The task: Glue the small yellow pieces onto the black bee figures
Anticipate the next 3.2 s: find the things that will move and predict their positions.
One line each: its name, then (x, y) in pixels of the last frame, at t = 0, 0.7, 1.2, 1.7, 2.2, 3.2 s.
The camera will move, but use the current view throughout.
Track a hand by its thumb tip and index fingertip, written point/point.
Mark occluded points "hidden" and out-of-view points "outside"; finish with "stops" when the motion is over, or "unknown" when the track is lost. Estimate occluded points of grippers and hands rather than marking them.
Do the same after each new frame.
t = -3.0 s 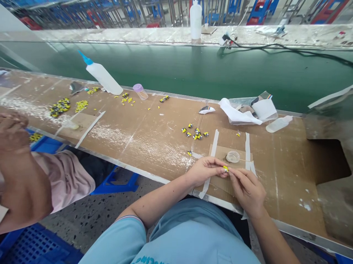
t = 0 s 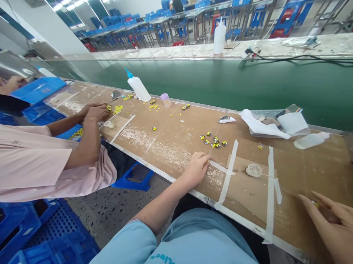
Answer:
thin wooden glue stick: (266, 175) (262, 173) (259, 178) (256, 180) (267, 175) (258, 177)
left hand: (207, 162)/(212, 160) (248, 179)/(244, 172) stops
right hand: (298, 199)/(305, 198) (271, 177)/(266, 176) (279, 183)/(273, 185) (268, 183)/(263, 184) (283, 181)/(278, 182) (276, 180)/(270, 182)

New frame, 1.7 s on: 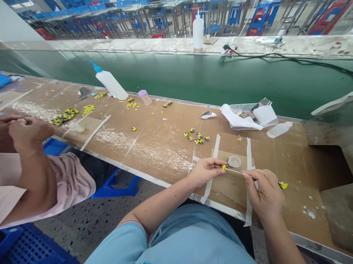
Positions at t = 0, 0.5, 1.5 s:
thin wooden glue stick: (236, 172) (245, 166) (238, 168)
right hand: (246, 174)/(242, 175) (258, 169)/(254, 170) (252, 169)/(249, 172)

